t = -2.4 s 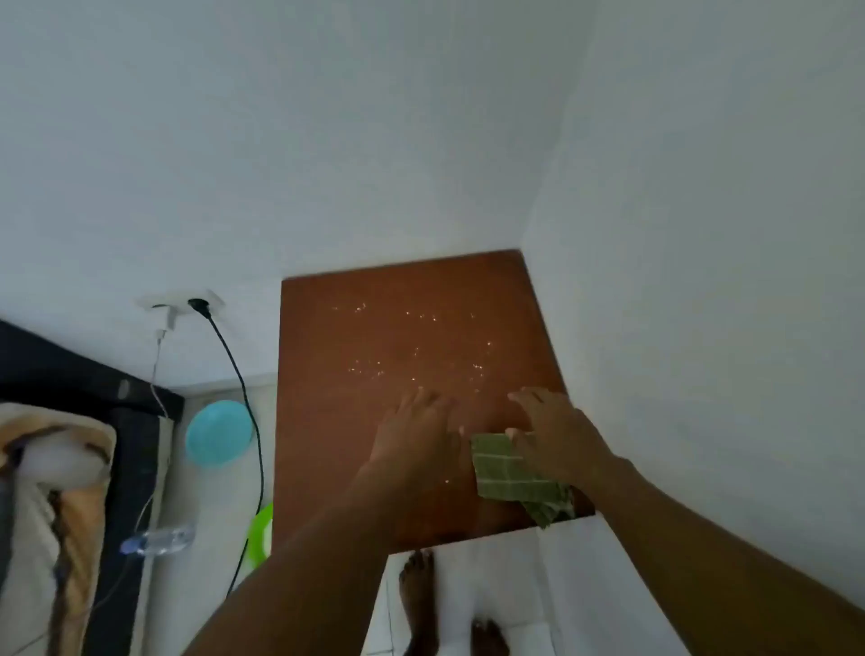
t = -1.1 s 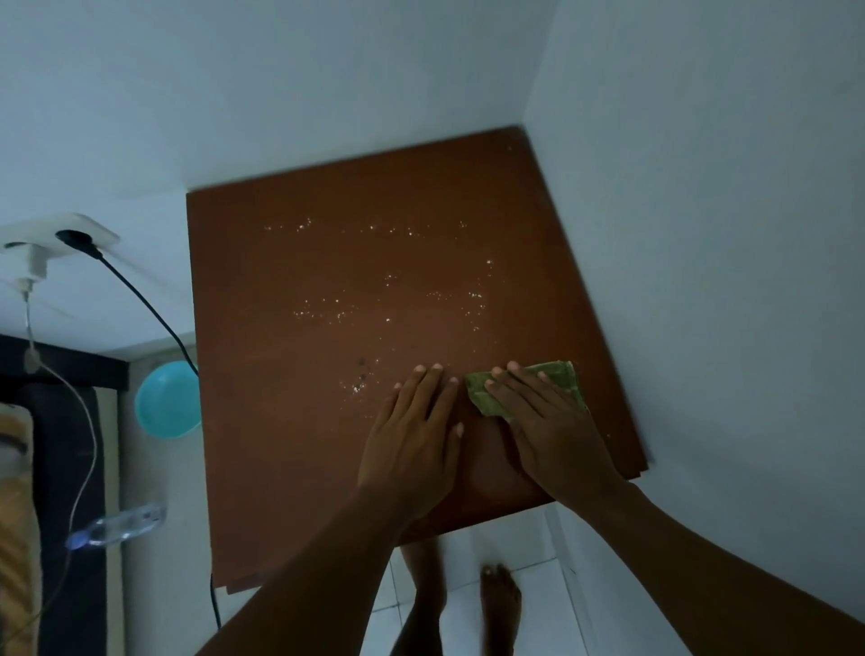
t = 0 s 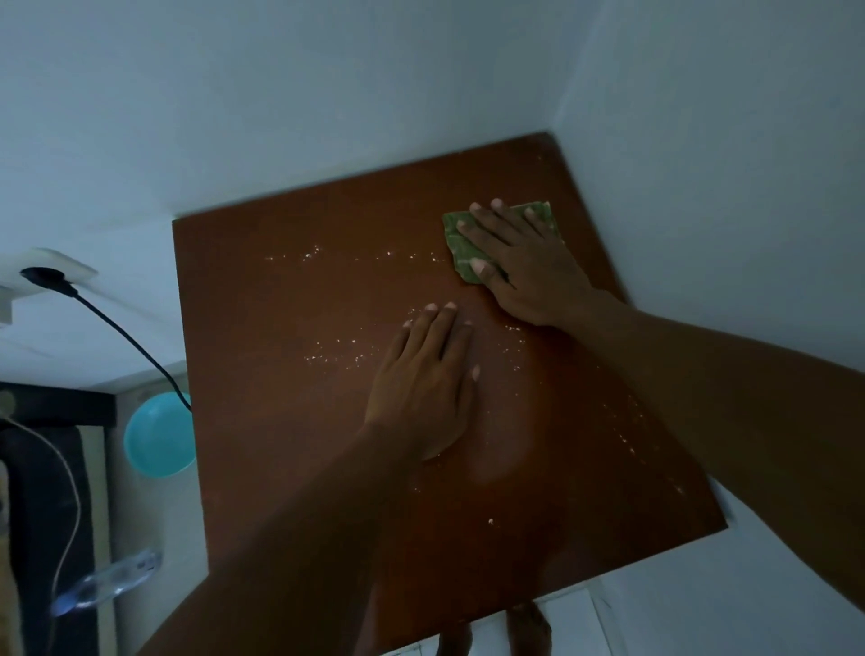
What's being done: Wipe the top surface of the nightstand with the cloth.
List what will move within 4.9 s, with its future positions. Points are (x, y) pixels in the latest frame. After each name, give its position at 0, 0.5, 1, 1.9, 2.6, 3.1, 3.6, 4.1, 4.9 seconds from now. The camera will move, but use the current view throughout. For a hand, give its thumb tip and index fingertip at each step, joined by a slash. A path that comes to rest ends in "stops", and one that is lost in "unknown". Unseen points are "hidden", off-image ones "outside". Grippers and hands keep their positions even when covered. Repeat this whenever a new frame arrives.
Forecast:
green checked cloth: (499, 241) (580, 372) (687, 562) (450, 241) (452, 304) (544, 566) (522, 626) (511, 251) (510, 310)
left hand: (472, 364)/(463, 321) (516, 446)/(496, 388) (585, 607)/(547, 528) (420, 360)/(409, 320) (413, 412)/(402, 369) (467, 648)/(441, 576) outside/(419, 558) (475, 369)/(462, 320) (460, 383)/(451, 335)
right hand: (478, 260)/(467, 221) (552, 392)/(536, 342) (649, 561)/(617, 514) (444, 219)/(432, 199) (431, 326)/(413, 286) (507, 566)/(477, 518) (512, 572)/(493, 539) (497, 229)/(488, 211) (489, 327)/(485, 282)

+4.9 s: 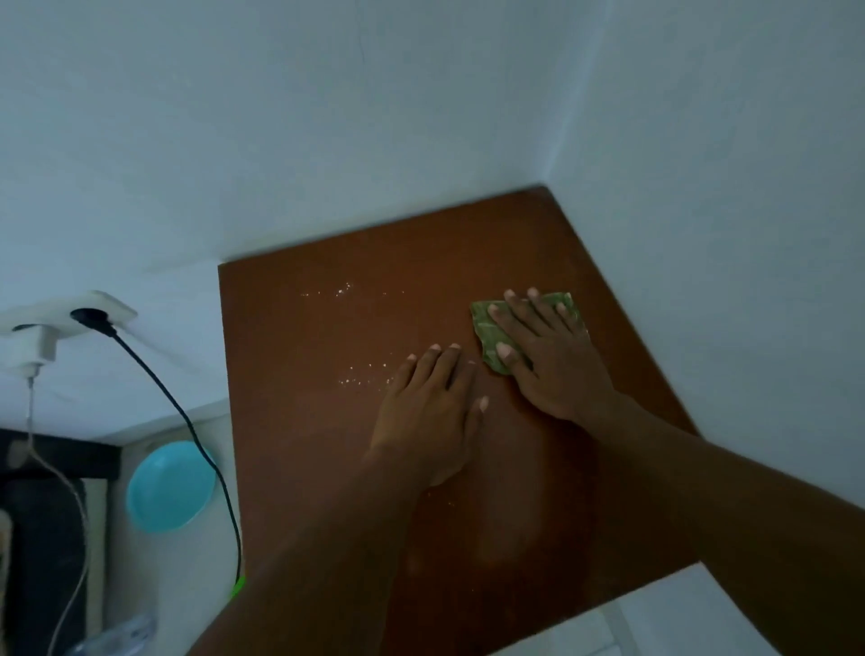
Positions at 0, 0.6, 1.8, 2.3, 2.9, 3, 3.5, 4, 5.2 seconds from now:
green checked cloth: (524, 329) (582, 598) (348, 266) (403, 398) outside outside (324, 314) (295, 285) outside
left hand: (483, 397)/(470, 357) outside/(473, 590) (319, 392)/(298, 345) (338, 468)/(310, 415) outside/(363, 632) outside/(362, 618) (301, 439)/(288, 390) (259, 411)/(253, 366) outside
right hand: (505, 348)/(498, 309) (564, 633)/(539, 588) (328, 282)/(319, 255) (372, 424)/(360, 378) outside outside (311, 304)/(310, 300) (278, 311)/(267, 276) outside

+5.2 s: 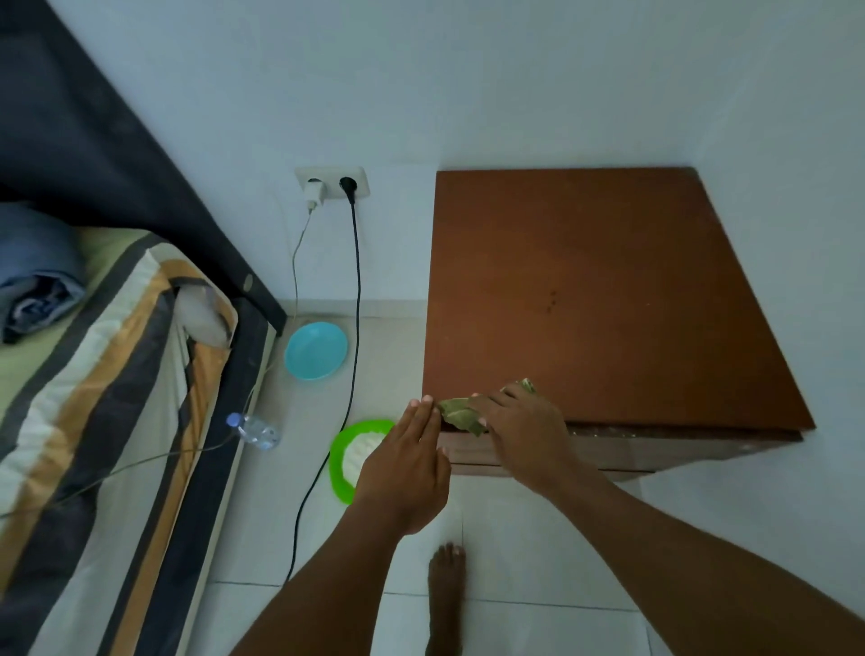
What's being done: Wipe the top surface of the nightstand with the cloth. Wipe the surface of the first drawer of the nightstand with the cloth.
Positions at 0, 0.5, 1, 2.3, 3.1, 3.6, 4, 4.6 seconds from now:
green checked cloth: (481, 410) (474, 244) (454, 189) (483, 405) (573, 202) (564, 187) (584, 233) (619, 383)
left hand: (444, 441)/(435, 397) (442, 319)/(437, 293) (434, 272)/(436, 252) (434, 467)/(427, 418) (532, 256)/(527, 239) (525, 239)/(529, 219) (534, 257)/(527, 235) (533, 423)/(520, 383)
right hand: (490, 422)/(473, 402) (472, 232)/(467, 234) (439, 183)/(438, 172) (478, 436)/(461, 413) (580, 197)/(569, 183) (555, 196)/(553, 177) (575, 242)/(574, 220) (615, 393)/(601, 375)

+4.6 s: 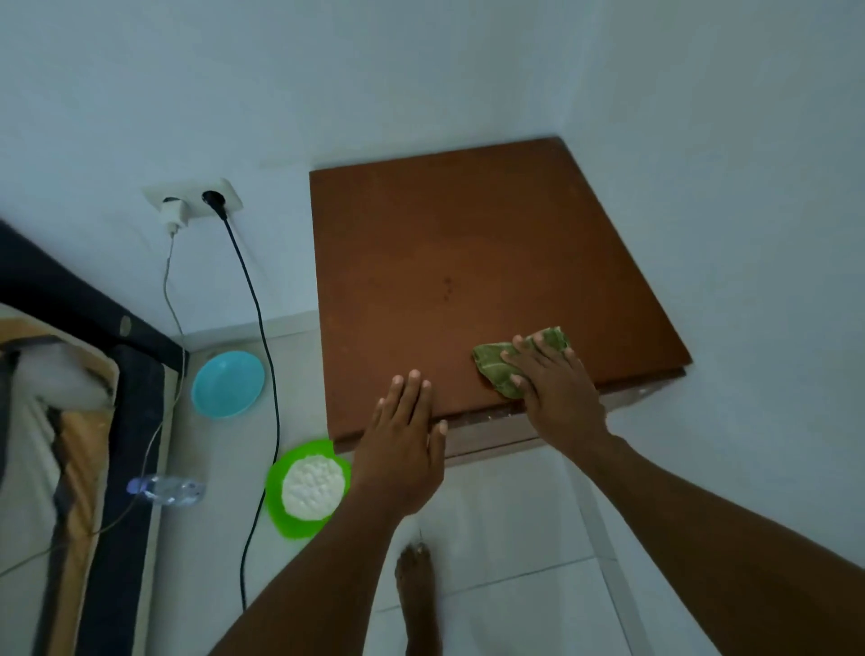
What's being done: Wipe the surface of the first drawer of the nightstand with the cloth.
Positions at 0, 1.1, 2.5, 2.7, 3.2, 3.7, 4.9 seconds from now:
green checked cloth: (520, 360) (472, 392) (460, 401) (462, 402) (451, 405) (417, 442) (388, 475)
wooden drawer with silver lock: (507, 423) (507, 423) (507, 423) (507, 423) (507, 423) (498, 449) (500, 476)
left hand: (442, 422)/(427, 382) (387, 470)/(381, 423) (388, 471)/(371, 422) (388, 467)/(372, 423) (385, 458)/(371, 419) (361, 490)/(349, 443) (346, 503)/(335, 453)
right hand: (518, 371)/(505, 355) (470, 403)/(468, 377) (456, 414)/(456, 390) (455, 418)/(455, 388) (447, 417)/(452, 392) (419, 454)/(417, 431) (362, 489)/(355, 450)

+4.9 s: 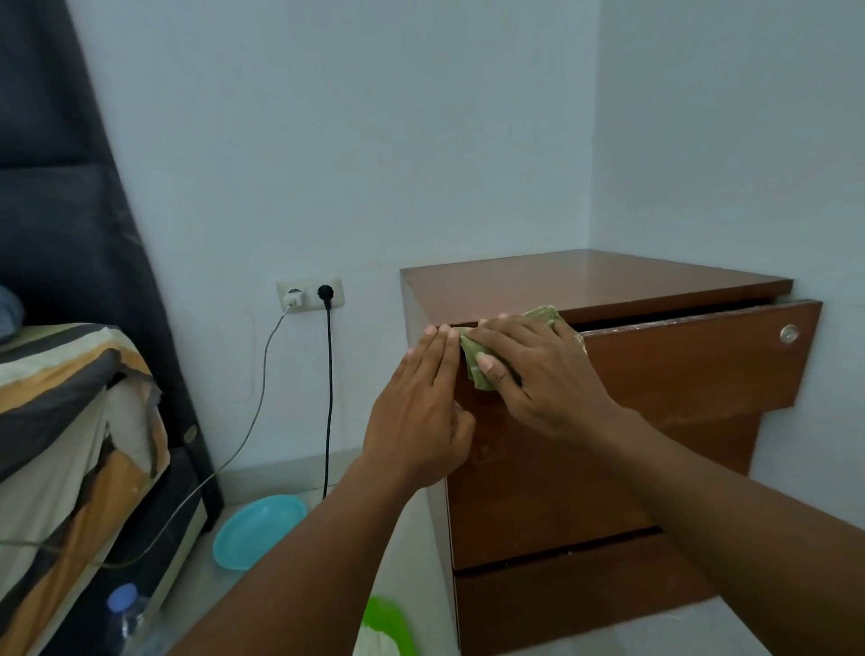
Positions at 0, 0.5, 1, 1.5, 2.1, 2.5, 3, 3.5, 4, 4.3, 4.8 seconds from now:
green checked cloth: (514, 344) (568, 341) (685, 327) (784, 311) (774, 320) (782, 311) (732, 297) (634, 327) (701, 315) (719, 310) (527, 404)
wooden drawer with silver lock: (649, 379) (650, 382) (653, 392) (648, 381) (639, 370) (631, 373) (656, 364) (639, 364) (624, 363) (619, 371) (619, 371)
left hand: (462, 398)/(451, 331) (515, 386)/(505, 329) (639, 361)/(628, 311) (727, 346)/(713, 300) (684, 354)/(675, 308) (681, 358)/(659, 312) (662, 364)/(639, 314) (567, 374)/(552, 319) (599, 370)/(588, 316) (588, 380)/(586, 323) (450, 438)/(470, 376)
right hand: (486, 354)/(473, 330) (538, 342)/(527, 332) (658, 327)/(639, 316) (766, 309)/(747, 299) (800, 311)/(784, 312) (771, 308)/(764, 298) (743, 295)/(737, 281) (604, 326)/(599, 295) (679, 309)/(678, 284) (725, 303)/(726, 285) (508, 405)/(517, 373)

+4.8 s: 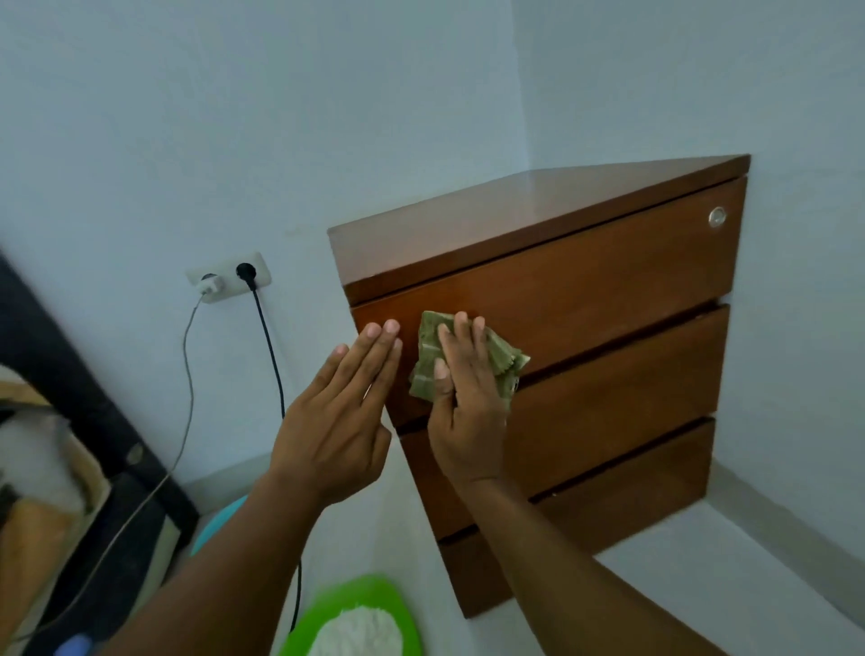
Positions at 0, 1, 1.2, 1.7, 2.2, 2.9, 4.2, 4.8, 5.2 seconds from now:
green checked cloth: (464, 357) (665, 294) (706, 280) (641, 306) (435, 390) (593, 328) (588, 264) (635, 229) (692, 226)
left hand: (382, 414)/(392, 338) (547, 364)/(549, 303) (564, 367)/(562, 304) (497, 385)/(501, 322) (371, 423)/(381, 354) (515, 397)/(515, 339) (511, 381)/(495, 315) (518, 348)/(510, 280) (571, 340)/(561, 271)
right hand: (441, 363)/(447, 324) (645, 296)/(680, 267) (693, 283)/(725, 259) (643, 317)/(663, 296) (409, 410)/(425, 364) (569, 338)/(600, 306) (583, 286)/(590, 251) (612, 247)/(641, 209) (674, 242)/(704, 210)

